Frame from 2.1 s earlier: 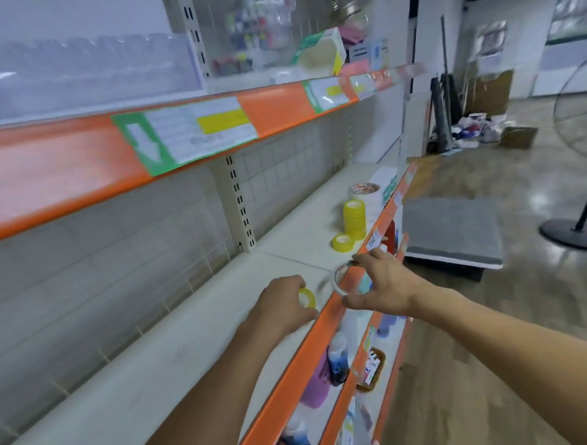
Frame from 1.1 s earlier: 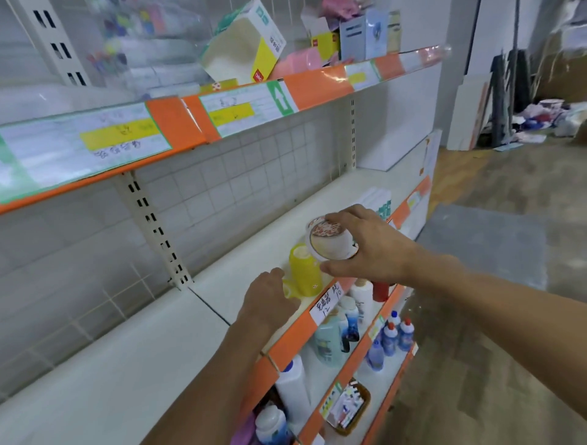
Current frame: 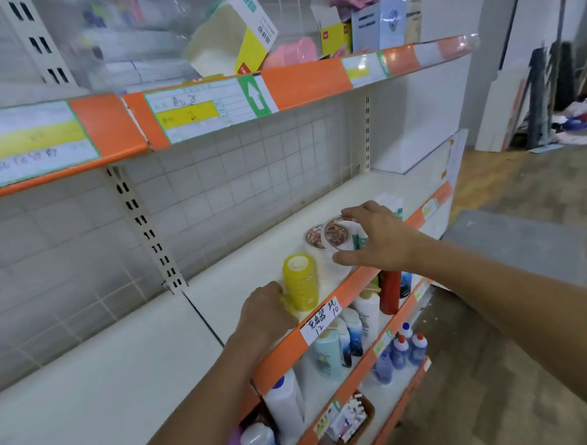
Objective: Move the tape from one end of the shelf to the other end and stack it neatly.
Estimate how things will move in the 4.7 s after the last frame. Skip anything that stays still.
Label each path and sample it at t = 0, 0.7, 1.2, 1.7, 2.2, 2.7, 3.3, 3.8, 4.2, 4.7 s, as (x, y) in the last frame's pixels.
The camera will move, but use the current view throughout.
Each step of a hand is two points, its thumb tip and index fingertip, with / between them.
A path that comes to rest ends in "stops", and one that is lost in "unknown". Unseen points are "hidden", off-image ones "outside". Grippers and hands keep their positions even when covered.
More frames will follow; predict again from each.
white double-sided tape roll: (343, 236) (339, 218) (332, 228) (330, 229) (342, 233) (342, 233) hidden hidden hidden hidden
left hand: (294, 314)/(282, 291) (306, 312)/(270, 280) (301, 307)/(265, 279) (298, 315)/(260, 289) (287, 314)/(249, 297) (214, 356)/(170, 359) outside unknown
right hand: (332, 258)/(340, 209) (329, 239)/(324, 210) (322, 248)/(313, 213) (321, 252)/(313, 216) (308, 228)/(304, 201) (222, 323)/(218, 292) outside outside unknown

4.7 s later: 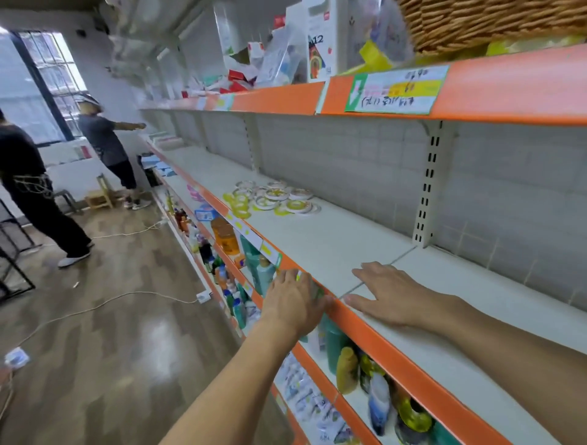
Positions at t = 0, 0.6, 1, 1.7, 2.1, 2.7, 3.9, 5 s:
small yellow tape roll: hidden (281, 210) (281, 210) (280, 211) (279, 211) (281, 213) (352, 260) outside
white double-sided tape roll: hidden (312, 210) (312, 210) (308, 211) (306, 211) (304, 229) (393, 300) outside
left hand: (331, 294)/(308, 276) (267, 235)/(258, 227) (262, 216)/(264, 213) (278, 208)/(282, 203) (281, 209)/(276, 209) (282, 219)/(280, 204) (341, 267)/(358, 254) outside
right hand: (344, 296)/(351, 266) (277, 241)/(289, 226) (271, 218)/(290, 206) (277, 206)/(300, 190) (280, 211)/(303, 197) (277, 223)/(307, 211) (344, 275)/(397, 272) unknown

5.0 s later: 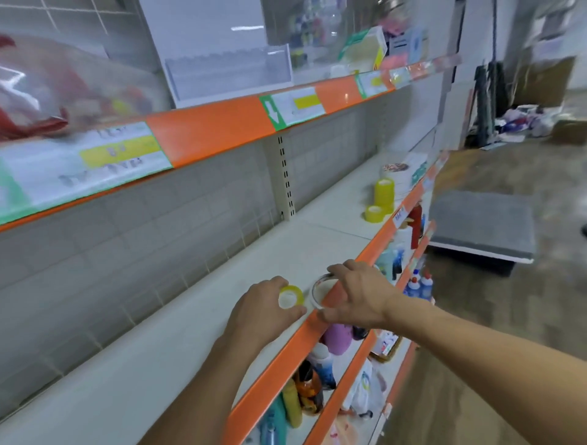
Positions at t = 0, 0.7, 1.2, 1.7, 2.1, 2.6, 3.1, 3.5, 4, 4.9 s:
small yellow tape roll: (291, 297) (357, 225) (379, 203) stops
white double-sided tape roll: (327, 293) (391, 213) (407, 165) (413, 157) (416, 157) (403, 157) (396, 163) (396, 163) (396, 162) (400, 160)
left hand: (308, 307)/(291, 282) (369, 231)/(355, 216) (391, 206)/(372, 196) (388, 206)/(371, 199) (390, 208)/(370, 200) (389, 209)/(369, 198) (395, 208)/(369, 197) (396, 207)/(368, 197) (394, 207)/(365, 197) (390, 211)/(357, 204)
right hand: (316, 312)/(329, 269) (382, 224)/(391, 201) (402, 176)/(398, 153) (410, 167)/(402, 147) (413, 165)/(408, 147) (400, 166)/(394, 149) (394, 172)/(387, 157) (393, 172)/(388, 157) (391, 171)/(388, 157) (394, 158)/(391, 148)

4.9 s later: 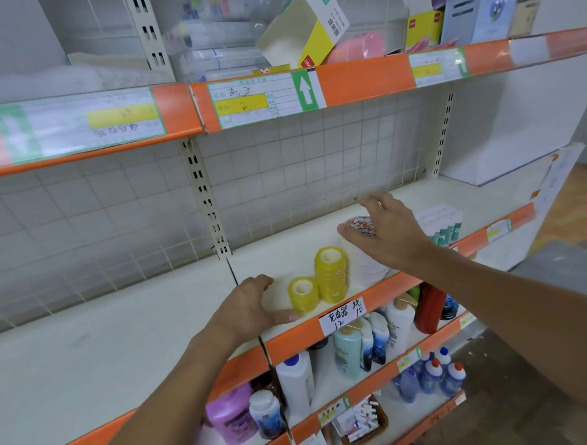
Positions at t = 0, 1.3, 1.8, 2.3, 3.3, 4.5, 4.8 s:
left hand: (299, 312)/(274, 276) outside outside unknown
right hand: (342, 226)/(361, 200) outside outside unknown

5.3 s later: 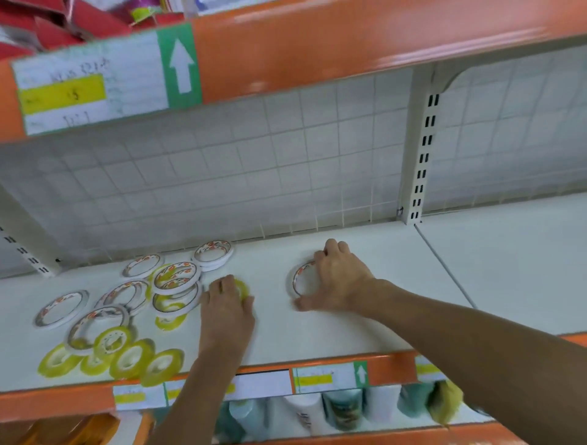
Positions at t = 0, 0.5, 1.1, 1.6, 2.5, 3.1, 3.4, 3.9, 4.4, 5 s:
small yellow tape roll: (239, 291) (377, 279) outside outside outside outside outside outside outside outside
white double-sided tape roll: (308, 280) (443, 273) outside outside outside outside outside outside outside outside
left hand: (248, 300)/(231, 283) (394, 290)/(377, 259) outside outside outside outside outside outside outside outside
right hand: (290, 304)/(317, 262) (436, 294)/(456, 253) outside outside outside outside outside outside outside outside

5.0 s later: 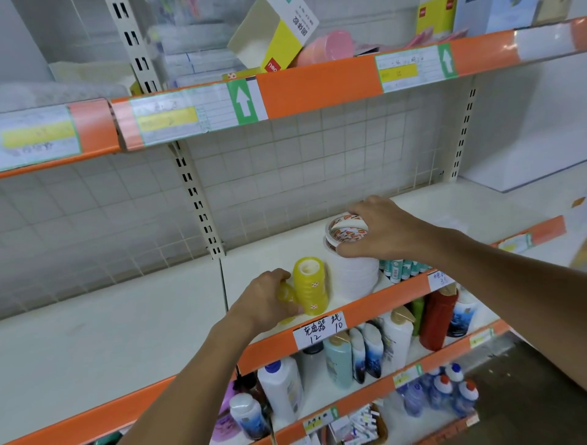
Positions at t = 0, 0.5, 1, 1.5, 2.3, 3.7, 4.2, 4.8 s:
bunch of white and green glue sticks: (408, 264) (408, 264) (408, 264) (408, 264) (448, 241) (435, 239) stops
left hand: (305, 307)/(289, 273) (307, 310)/(286, 266) (310, 306)/(279, 261) (329, 270)/(290, 236) (487, 262)/(441, 217) (437, 255)/(423, 217) (452, 248)/(433, 214) (446, 247)/(431, 206)
right hand: (336, 250)/(346, 224) (332, 254)/(344, 227) (331, 254)/(344, 227) (354, 217)/(368, 207) (481, 254)/(461, 211) (462, 237)/(441, 205) (468, 240)/(440, 204) (464, 248)/(442, 194)

